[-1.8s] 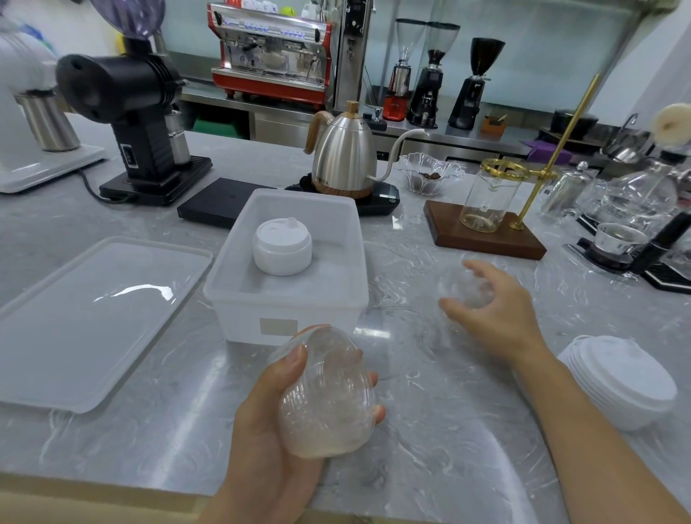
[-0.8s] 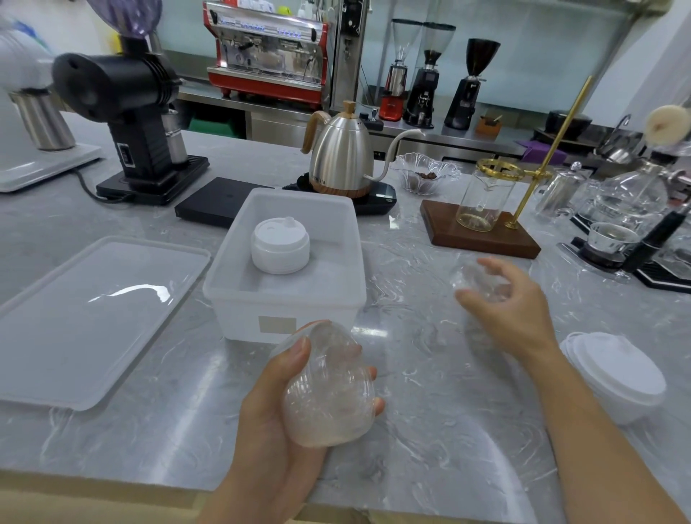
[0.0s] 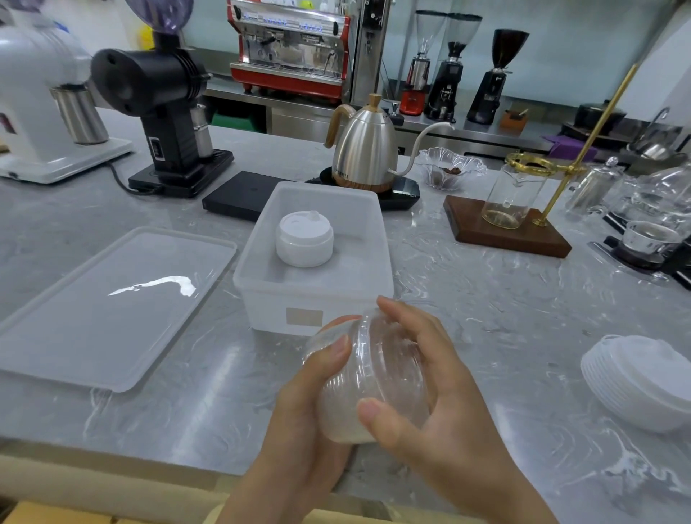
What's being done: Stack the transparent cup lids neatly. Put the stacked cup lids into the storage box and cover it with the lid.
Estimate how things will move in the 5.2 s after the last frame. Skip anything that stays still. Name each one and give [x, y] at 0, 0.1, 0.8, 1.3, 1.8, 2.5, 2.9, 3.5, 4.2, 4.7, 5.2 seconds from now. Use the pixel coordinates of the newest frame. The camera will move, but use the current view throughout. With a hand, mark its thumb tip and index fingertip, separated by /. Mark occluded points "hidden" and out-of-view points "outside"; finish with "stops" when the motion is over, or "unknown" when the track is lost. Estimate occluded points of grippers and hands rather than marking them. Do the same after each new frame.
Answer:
stack of transparent cup lids: [348, 384] [347, 383] [354, 392] [327, 182] [338, 181] [335, 245] [341, 262] [339, 262] [335, 257] [340, 257] [346, 261]
left hand: [356, 336]/[388, 321] [358, 338]/[388, 320] [358, 346]/[395, 315] [320, 116]/[378, 128] [318, 117]/[359, 172] [338, 230]/[319, 243] [341, 253]/[324, 259] [341, 243]/[311, 254] [321, 254]/[312, 254] [324, 235]/[317, 245] [416, 219]/[419, 230]
right hand: [362, 417]/[373, 303] [361, 420]/[371, 303] [342, 469]/[346, 317] [340, 149]/[342, 111] [335, 150]/[337, 156] [367, 221]/[361, 210] [360, 260]/[360, 243] [340, 251]/[345, 241] [362, 260]/[355, 266] [376, 246]/[353, 241] [453, 226]/[442, 217]

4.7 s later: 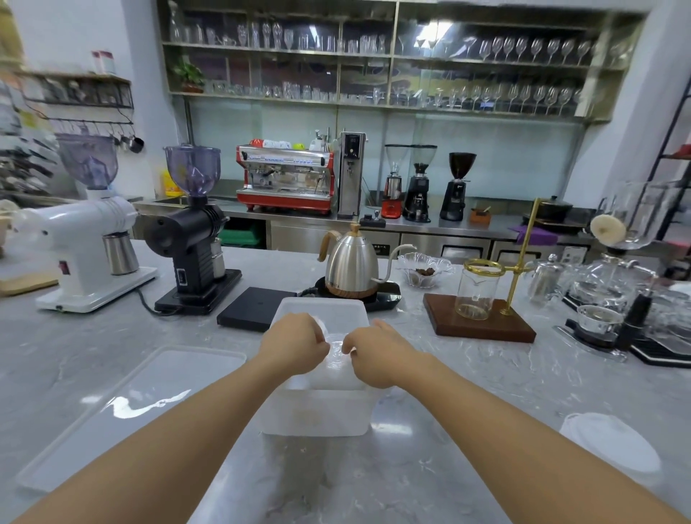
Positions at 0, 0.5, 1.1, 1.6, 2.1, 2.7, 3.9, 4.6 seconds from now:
stack of white cup lids: [612, 449] [612, 449] [612, 449] [614, 458] [581, 420] [370, 295] [291, 336] [294, 364]
left hand: [320, 343]/[315, 351] [390, 327]/[394, 335] [582, 413]/[555, 415] [589, 439]/[556, 434] [570, 405]/[534, 403] [372, 285]/[360, 284] [305, 322]/[295, 304] [293, 349]/[292, 334]
right hand: [363, 350]/[345, 345] [419, 331]/[410, 323] [640, 415]/[655, 422] [629, 447]/[637, 469] [591, 419]/[587, 419] [383, 300]/[380, 296] [311, 376]/[316, 340] [314, 366]/[327, 345]

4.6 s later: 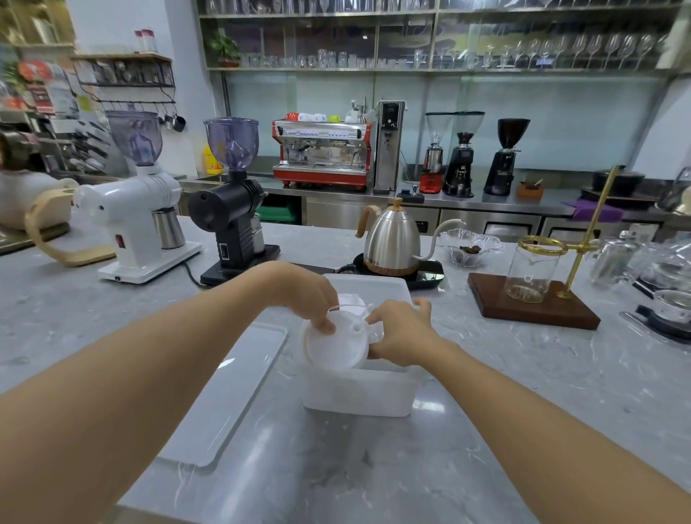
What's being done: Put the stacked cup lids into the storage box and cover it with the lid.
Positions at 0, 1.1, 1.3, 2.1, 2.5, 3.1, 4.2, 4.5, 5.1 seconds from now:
stack of white cup lids: [336, 341] [331, 354] [331, 354] [336, 359] [331, 356] [336, 363] stops
translucent rectangular box lid: [225, 387] [225, 387] [225, 387] [225, 387] [225, 387] [225, 387] [175, 396] [167, 366] [235, 242]
left hand: [335, 326]/[333, 311] [371, 353]/[347, 332] [380, 352]/[338, 337] [365, 358]/[328, 339] [369, 354]/[343, 312] [237, 302]/[229, 305] [172, 370]/[159, 355] [157, 332]/[146, 325] [187, 232]/[205, 226]
right hand: [354, 345]/[367, 323] [361, 344]/[363, 318] [361, 342]/[363, 317] [368, 346]/[359, 319] [361, 324]/[359, 313] [292, 290]/[276, 284] [216, 405]/[237, 381] [222, 367]/[242, 325] [334, 244]/[324, 210]

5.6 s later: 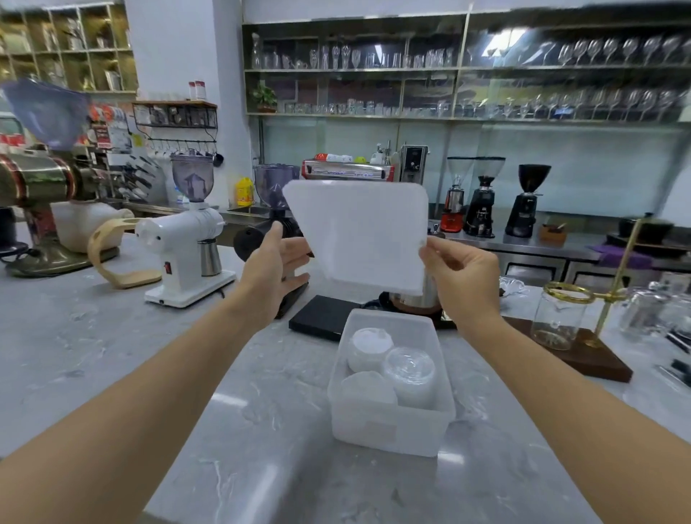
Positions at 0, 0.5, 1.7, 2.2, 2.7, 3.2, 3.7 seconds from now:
translucent rectangular box lid: [362, 234] [376, 275] [390, 355] [392, 358] [398, 357] stops
left hand: [278, 227]/[313, 246] [317, 251]/[323, 268] [345, 354]/[357, 349] [378, 360]/[363, 349] [396, 359]/[385, 331] [411, 362]/[388, 329] [403, 354]/[396, 361]
right hand: [424, 249]/[423, 238] [442, 270]/[433, 281] [428, 358]/[423, 351] [434, 367]/[423, 346] [425, 359]/[439, 334] [421, 359]/[440, 336] [428, 357]/[423, 362]

